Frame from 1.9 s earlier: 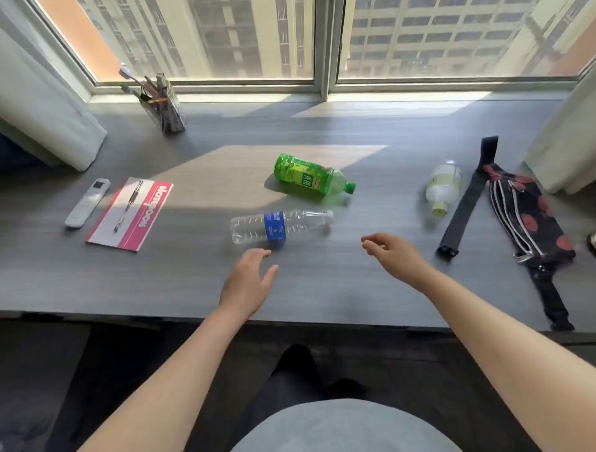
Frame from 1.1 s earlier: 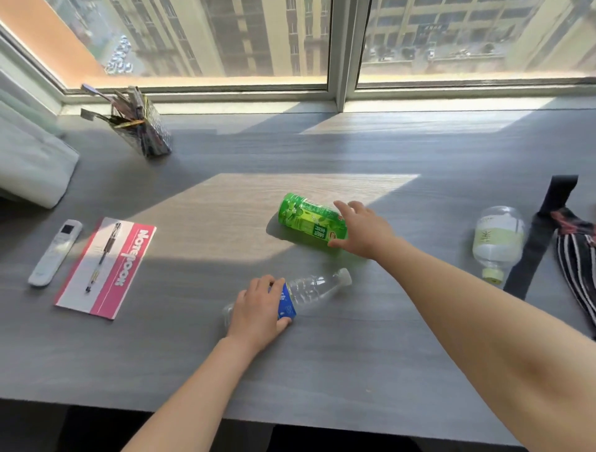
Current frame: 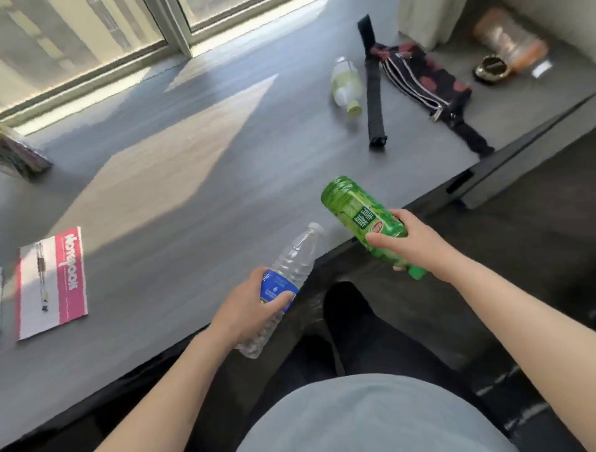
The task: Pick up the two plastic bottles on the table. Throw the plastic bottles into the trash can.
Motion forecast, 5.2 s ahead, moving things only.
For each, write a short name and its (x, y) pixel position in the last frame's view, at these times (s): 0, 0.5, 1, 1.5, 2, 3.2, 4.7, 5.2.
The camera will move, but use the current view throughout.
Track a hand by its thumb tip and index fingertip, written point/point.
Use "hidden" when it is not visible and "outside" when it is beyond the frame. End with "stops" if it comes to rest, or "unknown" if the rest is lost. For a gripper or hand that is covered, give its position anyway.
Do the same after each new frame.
clear water bottle with blue label: (280, 287) (342, 343) (380, 318) (488, 239) (558, 203) outside outside outside
green tea bottle: (370, 224) (521, 386) outside outside outside outside outside outside
left hand: (290, 291)/(273, 269) (356, 344)/(332, 323) (392, 319)/(365, 307) (499, 250)/(468, 230) (573, 212)/(535, 193) outside outside outside
right hand: (365, 236)/(376, 215) (508, 390)/(519, 375) (587, 443)/(588, 446) outside outside outside outside outside

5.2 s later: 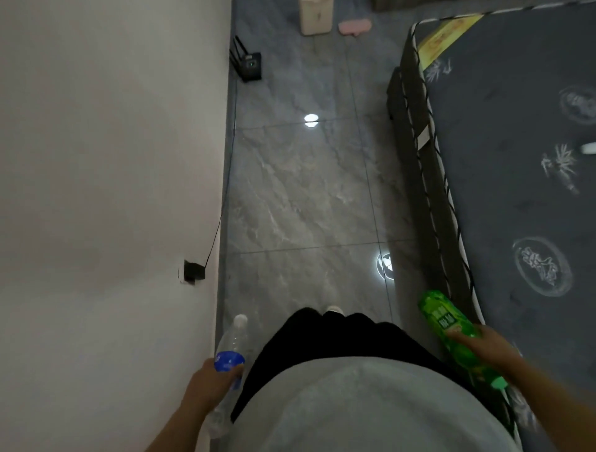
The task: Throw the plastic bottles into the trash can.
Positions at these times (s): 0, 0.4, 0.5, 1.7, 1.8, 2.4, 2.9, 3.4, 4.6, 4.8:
clear water bottle with blue label: (227, 371) (237, 250) (239, 226) (279, 2) outside outside outside outside (306, 3) (306, 3)
green tea bottle: (459, 336) (431, 225) (432, 215) (416, 14) (418, 9) outside outside outside (317, 11) (317, 11)
right hand: (446, 334)/(456, 342) (418, 209)/(431, 216) (419, 197)/(430, 205) outside outside outside outside outside outside outside

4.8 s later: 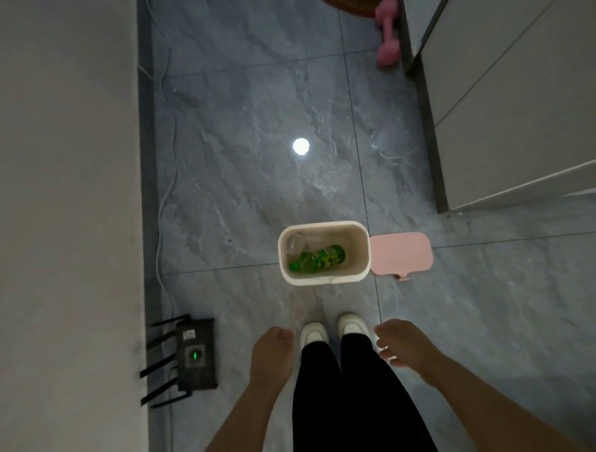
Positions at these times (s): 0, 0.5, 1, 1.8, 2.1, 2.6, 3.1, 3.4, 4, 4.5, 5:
left hand: (288, 331)/(294, 337) outside outside outside outside outside outside outside unknown
right hand: (380, 337)/(379, 343) outside outside outside outside outside outside outside unknown

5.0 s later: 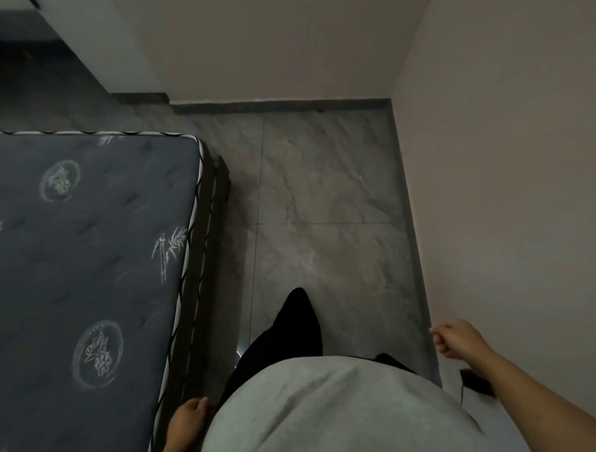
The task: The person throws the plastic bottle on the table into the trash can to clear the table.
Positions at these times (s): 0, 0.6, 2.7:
left hand: (207, 395)/(217, 409) (230, 188)/(238, 196) (93, 45)/(100, 38)
right hand: (435, 334)/(434, 341) (412, 213)/(411, 225) (228, 1)/(228, 0)

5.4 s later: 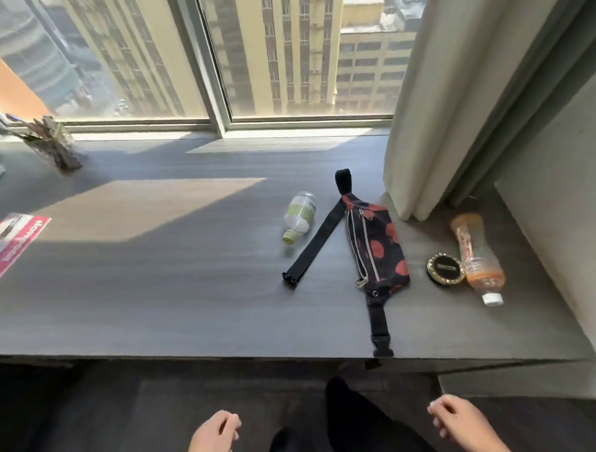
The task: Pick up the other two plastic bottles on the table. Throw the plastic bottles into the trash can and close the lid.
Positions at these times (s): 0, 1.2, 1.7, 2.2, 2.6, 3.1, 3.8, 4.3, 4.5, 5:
short clear bottle with pale green label: (299, 216) (302, 215) (312, 243) (338, 282) (340, 381) outside outside outside outside outside
orange bottle with white cap: (478, 256) (477, 248) (486, 255) (497, 279) (483, 429) outside outside outside outside outside
left hand: (233, 420)/(238, 436) (311, 225)/(291, 217) (326, 247)/(305, 240) (347, 298)/(333, 269) (341, 408)/(338, 356) outside outside outside outside outside
right hand: (433, 411)/(436, 428) (469, 261)/(486, 252) (469, 270)/(499, 248) (497, 277)/(509, 275) outside/(494, 417) outside outside outside outside outside

